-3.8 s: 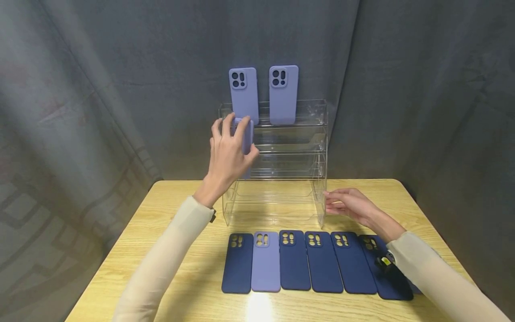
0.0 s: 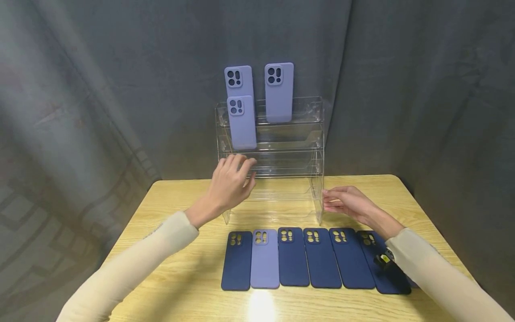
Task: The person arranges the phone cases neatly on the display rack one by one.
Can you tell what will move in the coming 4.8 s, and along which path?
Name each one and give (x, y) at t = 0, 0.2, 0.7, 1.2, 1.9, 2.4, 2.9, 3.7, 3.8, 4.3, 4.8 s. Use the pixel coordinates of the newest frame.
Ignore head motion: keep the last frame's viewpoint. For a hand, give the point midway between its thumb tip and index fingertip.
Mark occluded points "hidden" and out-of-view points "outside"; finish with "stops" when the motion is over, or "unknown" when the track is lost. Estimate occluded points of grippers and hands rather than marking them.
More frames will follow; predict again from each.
navy blue phone case: (237, 260) (237, 260) (237, 260) (237, 260) (237, 260) (237, 261) (234, 261) (230, 258) (229, 258) (235, 248) (239, 233)
left hand: (255, 167) (252, 185) (243, 212) (246, 235) (250, 243) (250, 243) (249, 246) (248, 243) (248, 242) (251, 229) (253, 213)

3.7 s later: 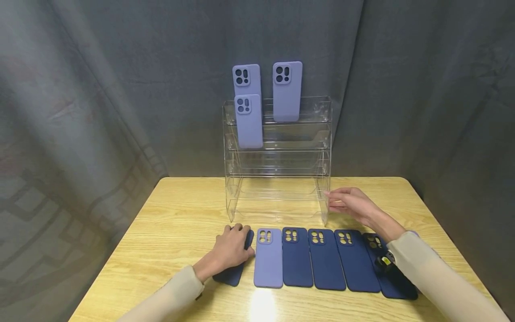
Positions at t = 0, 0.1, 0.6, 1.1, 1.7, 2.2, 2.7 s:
navy blue phone case: (234, 257) (234, 257) (240, 246) (244, 232) (253, 206) (258, 179) (269, 146)
left hand: (252, 242) (253, 241) (256, 228) (259, 213) (266, 186) (272, 158) (283, 125)

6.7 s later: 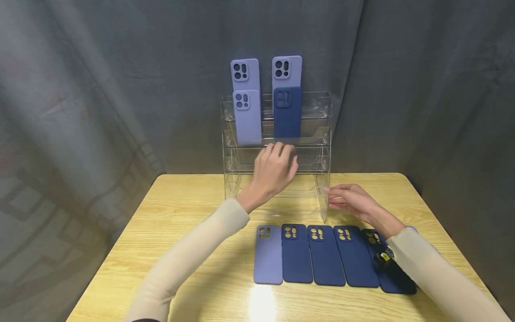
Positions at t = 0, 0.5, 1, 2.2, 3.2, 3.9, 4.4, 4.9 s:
lavender phone case: (268, 254) (268, 254) (268, 254) (268, 254) (264, 255) (262, 255) (262, 250) (261, 228)
left hand: (297, 153) (279, 202) (277, 225) (280, 240) (279, 244) (277, 244) (278, 235) (275, 208)

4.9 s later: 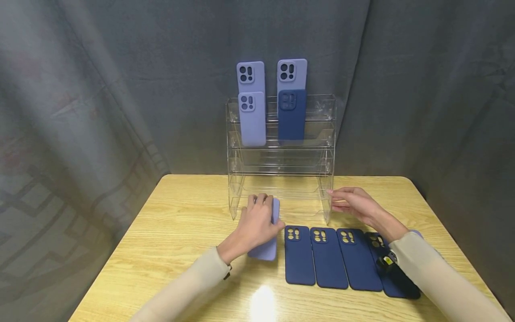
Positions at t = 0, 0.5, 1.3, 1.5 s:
lavender phone case: (265, 229) (264, 202) (257, 148) (256, 137)
left hand: (279, 209) (276, 182) (268, 129) (267, 118)

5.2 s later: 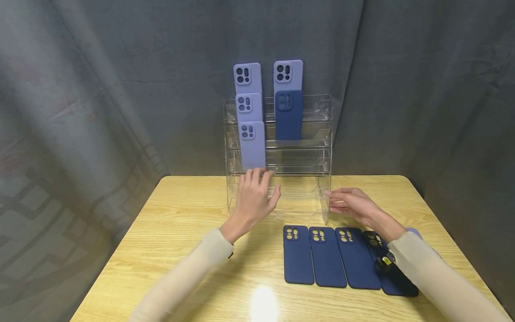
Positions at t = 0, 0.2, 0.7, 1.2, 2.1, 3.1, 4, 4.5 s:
left hand: (278, 180) (280, 190) (264, 194) (241, 180) (238, 194) (224, 180) (227, 185) (229, 186)
right hand: (330, 195) (331, 195) (331, 195) (332, 196) (334, 203) (304, 247) (291, 250) (286, 251)

